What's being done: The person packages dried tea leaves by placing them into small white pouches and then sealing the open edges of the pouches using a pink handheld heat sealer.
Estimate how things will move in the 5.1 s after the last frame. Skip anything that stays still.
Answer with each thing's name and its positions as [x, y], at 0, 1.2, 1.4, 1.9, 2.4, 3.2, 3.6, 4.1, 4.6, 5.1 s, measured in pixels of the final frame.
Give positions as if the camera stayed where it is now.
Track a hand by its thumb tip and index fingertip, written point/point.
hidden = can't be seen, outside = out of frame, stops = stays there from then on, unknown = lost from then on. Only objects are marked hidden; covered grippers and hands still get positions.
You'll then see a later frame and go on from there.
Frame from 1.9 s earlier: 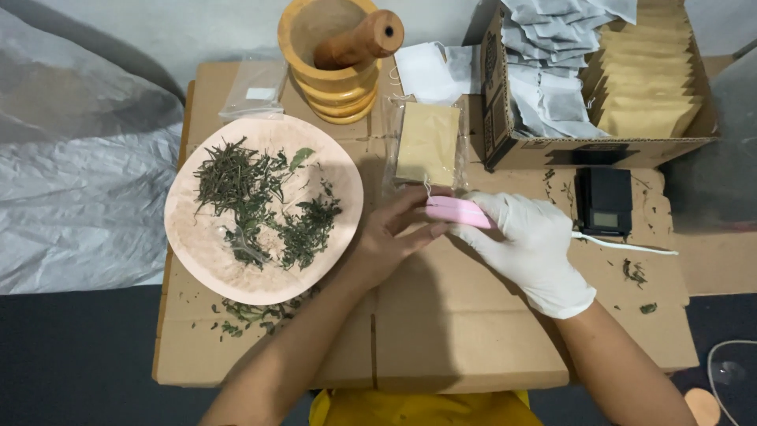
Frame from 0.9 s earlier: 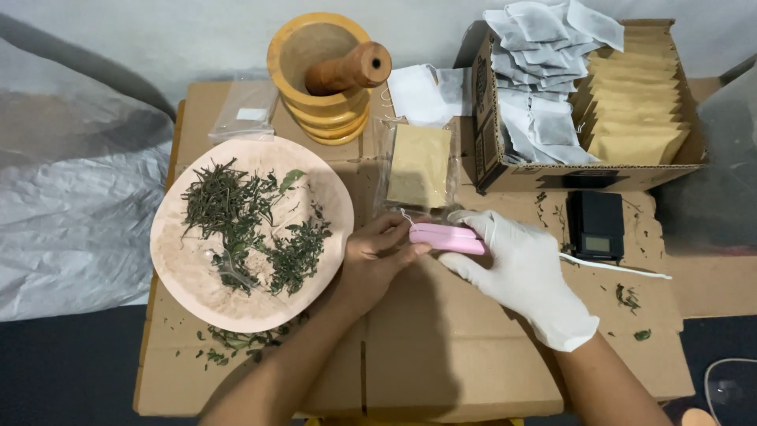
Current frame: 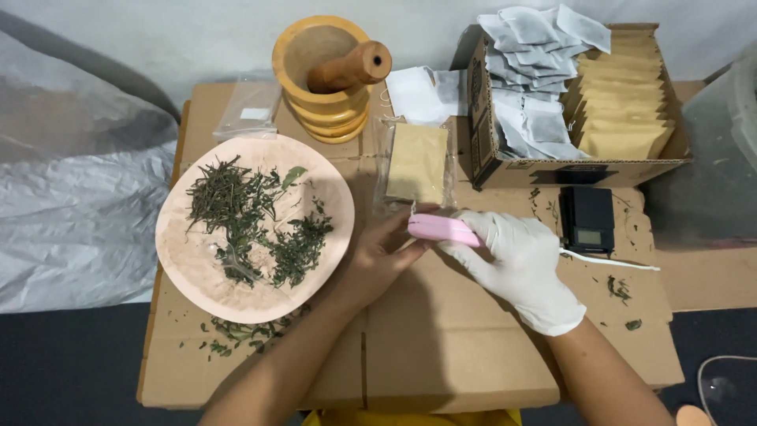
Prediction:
pink handheld heat sealer: [450, 231] [512, 202] [468, 220] [453, 229] [451, 226] [467, 213] [452, 228] [451, 226] [452, 225] [453, 221]
white filled tea bag: [415, 231] [395, 219] [413, 227] [423, 244] [424, 243] [426, 240] [426, 246] stops
left hand: [432, 243]/[431, 203] [390, 217]/[392, 203] [412, 224]/[418, 214] [430, 226]/[425, 247] [424, 231]/[405, 262] [427, 227]/[414, 259] [432, 232]/[430, 249] [434, 229]/[420, 260] [427, 233]/[404, 269] [425, 230]/[396, 267]
right hand: [450, 243]/[459, 228] [503, 217]/[492, 191] [455, 236]/[449, 201] [447, 243]/[452, 224] [450, 237]/[455, 225] [462, 228]/[466, 207] [444, 239]/[451, 223] [452, 237]/[455, 227] [450, 234]/[457, 225] [450, 235]/[458, 222]

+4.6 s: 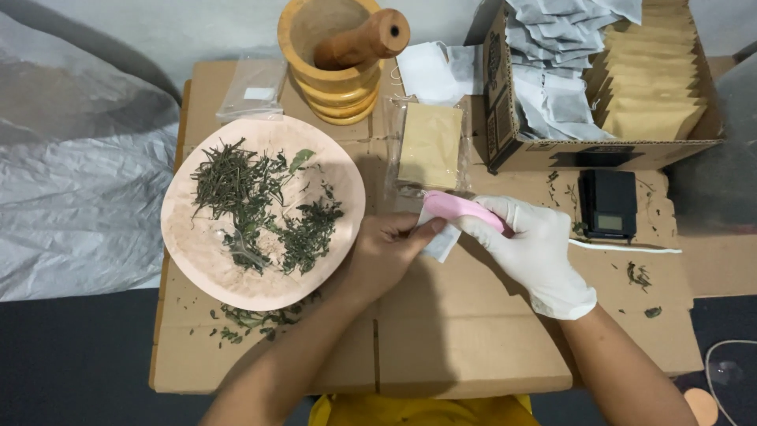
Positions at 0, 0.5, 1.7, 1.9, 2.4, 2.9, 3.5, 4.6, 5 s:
pink handheld heat sealer: [466, 211] [458, 205] [470, 205] [490, 190] [476, 201] [488, 196] [466, 215] [439, 234] [439, 234]
white filled tea bag: [439, 237] [436, 233] [430, 222] [408, 203] [440, 225] [423, 212] [387, 182] [452, 298] [452, 298]
left hand: [441, 219]/[417, 256] [439, 216]/[409, 255] [433, 212]/[411, 252] [416, 193]/[408, 233] [442, 216]/[434, 244] [421, 203]/[419, 227] [378, 170]/[384, 177] [473, 291]/[476, 268] [457, 256]/[460, 250]
right hand: [464, 220]/[472, 211] [464, 221]/[473, 207] [471, 221]/[481, 203] [489, 207]/[499, 193] [467, 224]/[467, 209] [473, 223]/[482, 207] [451, 236]/[466, 209] [435, 194]/[434, 173] [429, 189]/[437, 170]

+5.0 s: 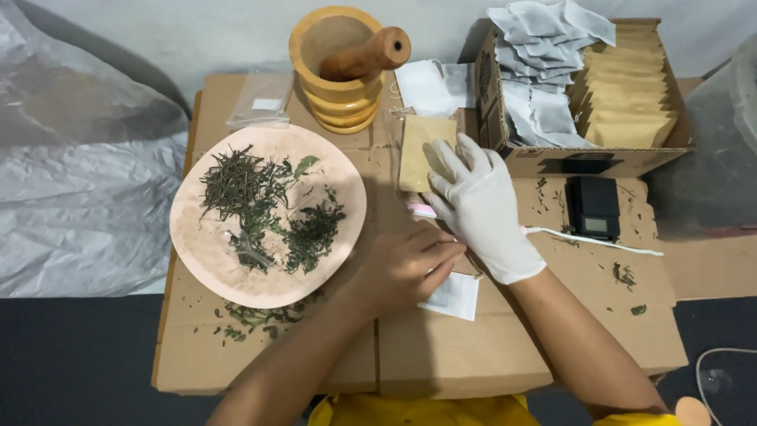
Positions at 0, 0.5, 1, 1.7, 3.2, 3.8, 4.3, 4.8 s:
brown kraft paper pouch: [426, 154] [432, 203] [436, 213] [444, 210] [420, 228] [423, 235] [422, 240] [412, 225]
left hand: [456, 256]/[459, 250] [443, 232]/[445, 208] [437, 222]/[412, 227] [433, 218]/[434, 208] [445, 238]/[450, 227] [405, 228]/[433, 208] [435, 253]/[440, 226] [427, 238]/[423, 203]
right hand: [429, 197]/[436, 179] [456, 227]/[450, 221] [456, 213]/[461, 193] [456, 216]/[459, 204] [417, 287]/[438, 242] [434, 268]/[444, 240] [418, 282]/[436, 244] [433, 270]/[439, 234]

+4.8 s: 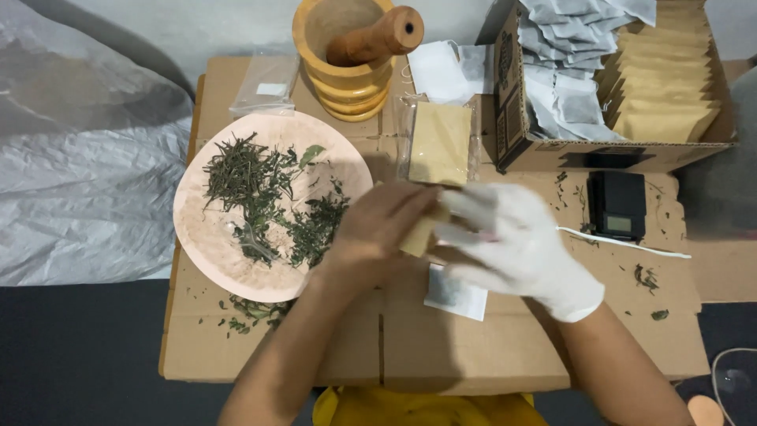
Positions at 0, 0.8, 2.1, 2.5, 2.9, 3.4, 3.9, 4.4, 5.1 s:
brown kraft paper pouch: [421, 230] [416, 241] [418, 217] [422, 212] [424, 226] [426, 246] [424, 246] [420, 221] [418, 226]
left hand: [437, 238]/[434, 201] [431, 239]/[443, 205] [434, 210]/[428, 206] [432, 208]/[429, 202] [438, 216]/[445, 209] [444, 238]/[462, 217] [425, 256]/[449, 225] [423, 230]/[443, 181] [432, 231]/[446, 187]
right hand: [442, 273]/[450, 235] [455, 299]/[466, 260] [442, 222]/[439, 206] [445, 216]/[443, 205] [438, 217]/[442, 211] [424, 247]/[452, 252] [432, 256]/[438, 249] [433, 241]/[432, 236] [427, 247]/[424, 238]

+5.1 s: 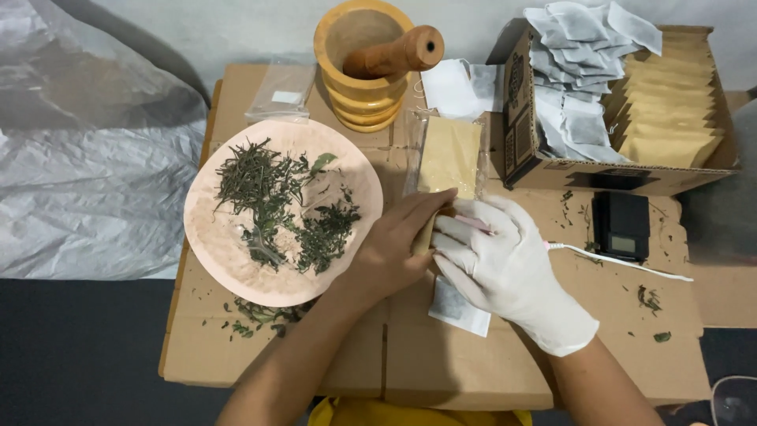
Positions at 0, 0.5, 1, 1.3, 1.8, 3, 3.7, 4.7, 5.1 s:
white filled tea bag: [459, 309] [459, 309] [459, 309] [459, 309] [459, 309] [492, 254] [448, 233] [414, 257] hidden
left hand: [437, 239]/[454, 196] [443, 250]/[471, 234] [442, 258]/[462, 220] [455, 256]/[460, 222] [452, 248]/[446, 214] [437, 243]/[447, 209] [450, 249]/[461, 212] [443, 256]/[454, 211] [431, 257]/[453, 223]
right hand: [433, 255]/[431, 245] [451, 276]/[470, 281] [427, 293]/[429, 256] [430, 279]/[450, 245] [451, 277]/[433, 233] [512, 269]/[517, 219] [485, 219]/[467, 204] [443, 258]/[430, 245] [444, 272]/[439, 265]

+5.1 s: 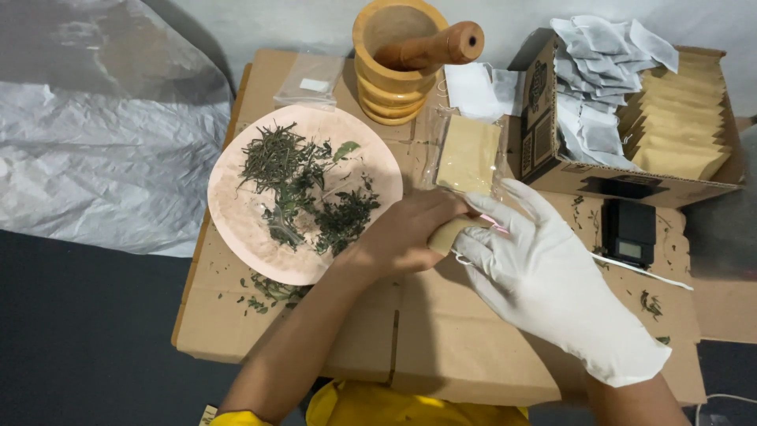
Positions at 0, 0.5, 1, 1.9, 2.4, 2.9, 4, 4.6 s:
brown kraft paper pouch: [448, 234] [450, 239] [450, 236] [444, 236] [445, 235] [455, 223] [463, 240] [463, 263]
left hand: [450, 247]/[476, 215] [439, 244]/[478, 219] [456, 251]/[480, 216] [466, 250]/[479, 219] [463, 252]/[473, 217] [483, 236]/[481, 229] [467, 210]/[468, 200] [456, 217]/[456, 202]
right hand: [471, 258]/[465, 250] [447, 259]/[439, 240] [451, 266]/[465, 244] [467, 235]/[471, 234] [456, 263]/[465, 236] [481, 223]/[482, 212] [481, 221]/[485, 199] [480, 226]/[480, 203]

